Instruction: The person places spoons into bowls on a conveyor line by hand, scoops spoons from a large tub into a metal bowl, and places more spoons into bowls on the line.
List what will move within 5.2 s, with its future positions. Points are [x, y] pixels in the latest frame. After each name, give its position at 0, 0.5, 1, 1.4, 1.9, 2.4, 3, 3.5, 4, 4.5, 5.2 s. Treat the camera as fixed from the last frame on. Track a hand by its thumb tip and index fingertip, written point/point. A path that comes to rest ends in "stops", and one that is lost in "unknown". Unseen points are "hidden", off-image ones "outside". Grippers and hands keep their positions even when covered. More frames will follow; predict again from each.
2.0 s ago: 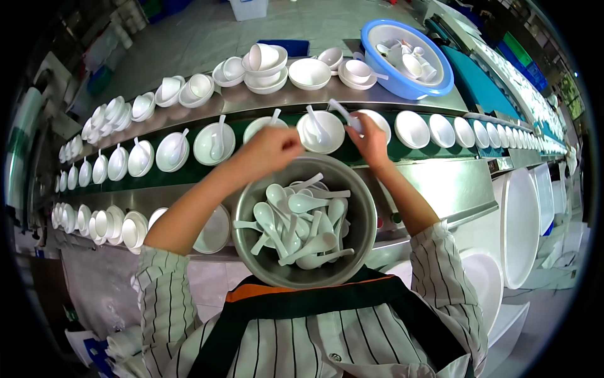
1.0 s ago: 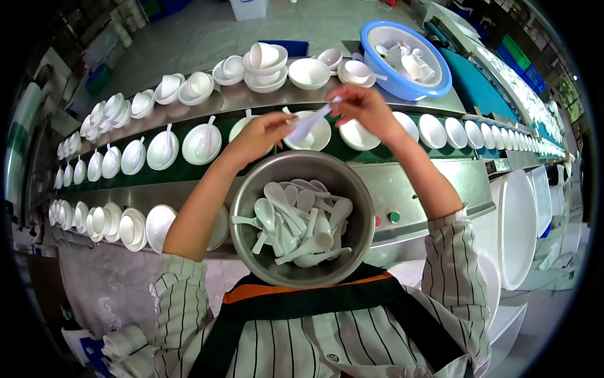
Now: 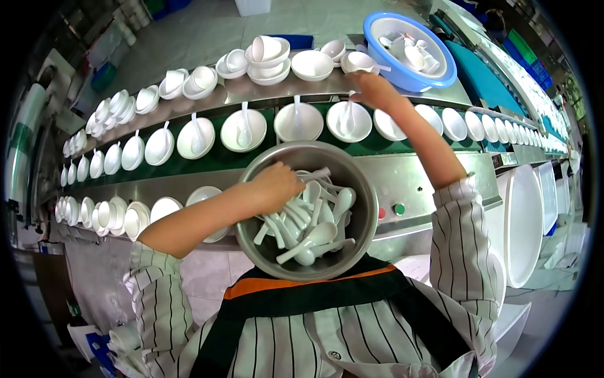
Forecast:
white soup spoon: hidden hidden [380, 96] [349, 109] [349, 109] [349, 109] [349, 109] [349, 109] hidden hidden hidden
white soup spoon: hidden [294, 166] [315, 110] [329, 106] [338, 113] [331, 113] [331, 113] [331, 113] hidden hidden hidden
white soup spoon: hidden hidden [318, 111] [335, 109] [385, 115] [370, 112] [370, 112] [370, 112] hidden hidden hidden
white soup spoon: hidden hidden hidden hidden hidden hidden hidden [431, 101] [374, 111] stops
white soup spoon: hidden hidden hidden hidden hidden hidden hidden [431, 121] [404, 108] stops
white soup spoon: hidden hidden hidden hidden hidden hidden hidden [456, 133] [446, 111] [313, 114] [331, 112]
left hand: [281, 207]/[291, 192] [308, 169]/[303, 169] [318, 102]/[318, 107] [330, 95]/[336, 104] [341, 105]/[329, 115] [353, 206]/[374, 192] [391, 190]/[382, 179] [403, 132]/[393, 141] [385, 92]/[379, 105] [292, 96]/[281, 102] [388, 97]/[387, 114]
right hand: [352, 98]/[347, 76] [333, 178]/[326, 171] [367, 92]/[366, 80] [337, 114]/[334, 94] [391, 115]/[392, 107] [398, 189]/[383, 170] [398, 195]/[383, 157] [427, 88]/[423, 84] [397, 107]/[389, 101] [404, 132]/[407, 123] [429, 128]/[421, 132]

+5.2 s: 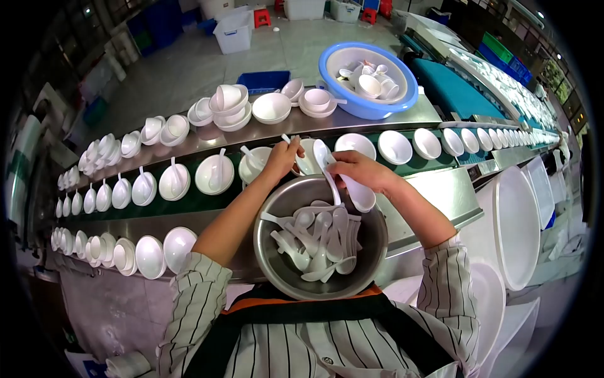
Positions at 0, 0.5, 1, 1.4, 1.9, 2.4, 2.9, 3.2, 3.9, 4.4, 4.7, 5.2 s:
white soup spoon: [294, 154] [255, 164] [204, 178] [204, 178] [204, 178] hidden hidden hidden hidden hidden hidden hidden
white soup spoon: [326, 168] [329, 183] [248, 171] [248, 171] [248, 171] [248, 171] hidden hidden hidden hidden hidden hidden
white soup spoon: [357, 191] [367, 192] [340, 139] [296, 163] [296, 163] [296, 163] [296, 163] hidden hidden hidden hidden hidden
white soup spoon: hidden hidden hidden hidden hidden [370, 206] [309, 154] [293, 153] [293, 153] [293, 153] hidden hidden
white soup spoon: hidden hidden hidden hidden hidden [389, 236] [369, 151] [352, 152] [352, 152] [352, 152] [352, 152] hidden
white soup spoon: hidden hidden hidden hidden hidden hidden [389, 140] [387, 140] [359, 149] stops
white soup spoon: hidden hidden hidden hidden hidden hidden hidden hidden hidden [350, 151] [327, 152] [327, 152]
left hand: [297, 137]/[301, 155] [317, 169]/[316, 171] [275, 156]/[267, 154] [295, 185]/[293, 185] [335, 219]/[342, 199] [365, 214]/[358, 212] [310, 147]/[303, 145] [331, 156]/[329, 147] [350, 194]/[352, 182] [350, 236]/[352, 231] [357, 254]/[354, 246] [365, 177]/[362, 173]
right hand: [329, 169]/[323, 173] [328, 170]/[326, 182] [327, 115]/[327, 122] [357, 130]/[363, 132] [362, 237]/[351, 235] [412, 235]/[402, 231] [371, 140]/[377, 142] [378, 129]/[384, 128] [380, 217]/[371, 208] [361, 143]/[358, 140] [363, 133]/[364, 133] [361, 196]/[353, 193]

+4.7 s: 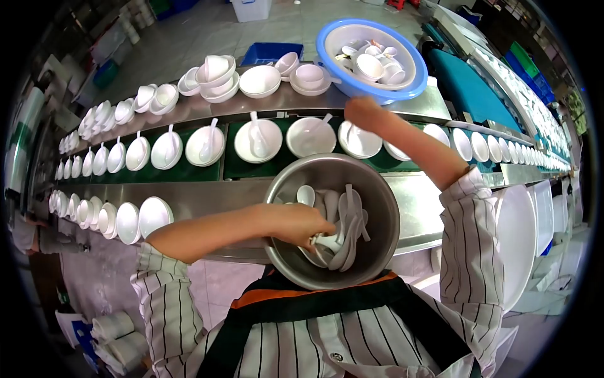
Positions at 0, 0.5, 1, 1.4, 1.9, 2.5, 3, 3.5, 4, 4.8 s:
white soup spoon: hidden [338, 177] [334, 129] [334, 129] [334, 129] hidden hidden hidden hidden hidden
white soup spoon: hidden hidden [377, 105] [255, 130] [255, 130] [255, 130] [255, 130] [255, 130] hidden hidden
white soup spoon: hidden hidden hidden [396, 120] [306, 128] [306, 128] [306, 128] [306, 128] hidden hidden
white soup spoon: hidden hidden hidden hidden hidden [371, 106] [385, 138] [348, 136] [348, 136] hidden
left hand: [318, 249]/[317, 239] [337, 164]/[336, 160] [314, 127]/[311, 123] [307, 207]/[320, 201] [342, 200]/[338, 200] [263, 104]/[258, 98] [223, 103]/[217, 108] [330, 190]/[328, 174] [276, 195]/[277, 191] [219, 143]/[220, 129]
right hand: [354, 116]/[356, 116] [329, 185]/[325, 180] [355, 118]/[358, 119] [380, 118]/[385, 121] [352, 187]/[337, 162] [376, 85]/[381, 93] [377, 111]/[385, 110] [369, 67]/[364, 71] [342, 215]/[336, 186] [327, 127]/[322, 108]

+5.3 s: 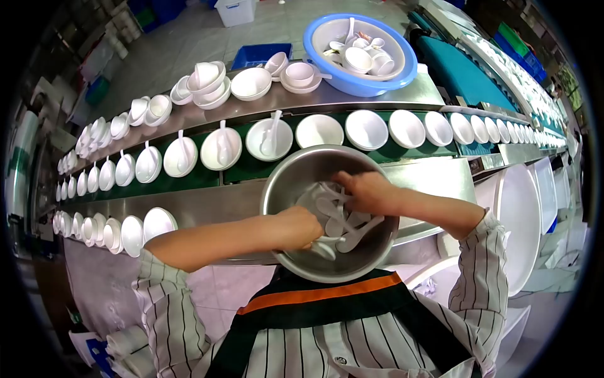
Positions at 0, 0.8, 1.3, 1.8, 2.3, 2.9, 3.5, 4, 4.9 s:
white soup spoon: hidden [362, 124] [328, 127] [328, 127] hidden hidden hidden hidden hidden
white soup spoon: hidden [254, 125] [226, 113] [284, 125] [310, 130] hidden hidden hidden hidden
white soup spoon: hidden hidden [207, 119] [262, 116] [288, 117] [298, 119] [282, 128] hidden hidden
white soup spoon: hidden [305, 213] [305, 213] [305, 213] [305, 213] [305, 213] [313, 232] [342, 101] [358, 117]
left hand: [305, 248]/[305, 235] [265, 137]/[256, 129] [225, 118]/[219, 117] [279, 115]/[278, 117] [304, 118]/[293, 117] [299, 107]/[301, 114] [314, 222]/[314, 221] [345, 94]/[342, 94] [365, 205]/[361, 194]
right hand: [347, 198]/[340, 178] [359, 126]/[364, 117] [320, 88]/[322, 70] [318, 86]/[318, 69] [293, 71]/[303, 63] [306, 58]/[303, 52] [359, 214]/[340, 204] [404, 118]/[404, 115] [413, 117]/[408, 112]

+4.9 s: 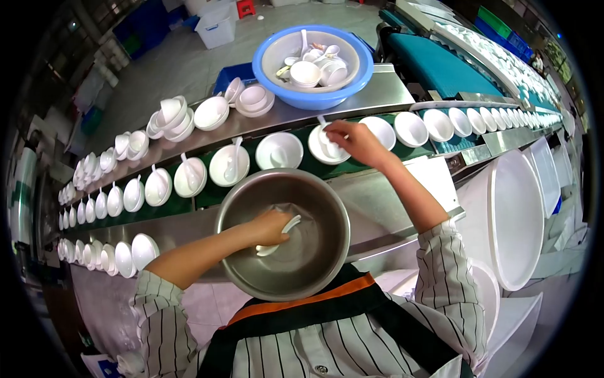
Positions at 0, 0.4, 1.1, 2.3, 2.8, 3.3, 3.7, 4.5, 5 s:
metal bowl: [282, 234] [282, 234] [276, 229] [349, 300] [359, 283] [356, 331] [407, 308] [385, 290] [375, 295]
white soup spoon: hidden hidden hidden hidden hidden hidden hidden [411, 267] [365, 292]
left hand: [290, 234]/[288, 222] [352, 113]/[350, 121] [233, 207]/[234, 199] [388, 299]/[399, 300] [394, 299]/[396, 301] [377, 317]/[376, 316] [423, 300]/[427, 297] [379, 349]/[378, 330] [380, 331]/[365, 317]
right hand: [330, 136]/[327, 132] [354, 130]/[348, 123] [342, 250]/[362, 216] [362, 333]/[353, 330] [377, 302]/[373, 296] [391, 331]/[392, 334] [463, 332]/[463, 328] [396, 227]/[389, 222] [364, 226]/[369, 212]

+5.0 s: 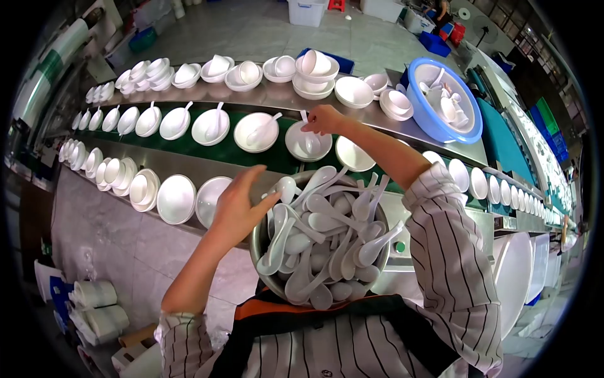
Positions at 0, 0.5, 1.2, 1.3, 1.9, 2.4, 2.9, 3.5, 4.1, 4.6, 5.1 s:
white soup spoon: hidden hidden [341, 195] [348, 197] [339, 153] [317, 152] [317, 152] hidden hidden hidden hidden
white soup spoon: hidden hidden [380, 212] [383, 213] [387, 164] [357, 158] [357, 158] [357, 158] hidden hidden hidden
white soup spoon: hidden hidden [377, 250] [377, 250] [377, 250] [377, 250] [408, 201] [417, 168] hidden hidden hidden
left hand: [275, 195]/[262, 168] [304, 140]/[295, 139] [354, 197]/[349, 193] [361, 197]/[361, 191] [344, 143]/[338, 140] [355, 187]/[359, 186] [339, 186]/[336, 183] [374, 196]/[370, 193] [434, 188]/[436, 183] [446, 197]/[447, 186] [458, 214]/[454, 211]
right hand: [302, 131]/[311, 126] [364, 142]/[361, 136] [384, 205]/[382, 194] [392, 201]/[392, 196] [393, 154]/[393, 145] [407, 168]/[419, 152] [439, 190]/[437, 185] [432, 163]/[432, 160] [474, 203]/[473, 200] [465, 208]/[464, 200] [476, 230]/[477, 218]

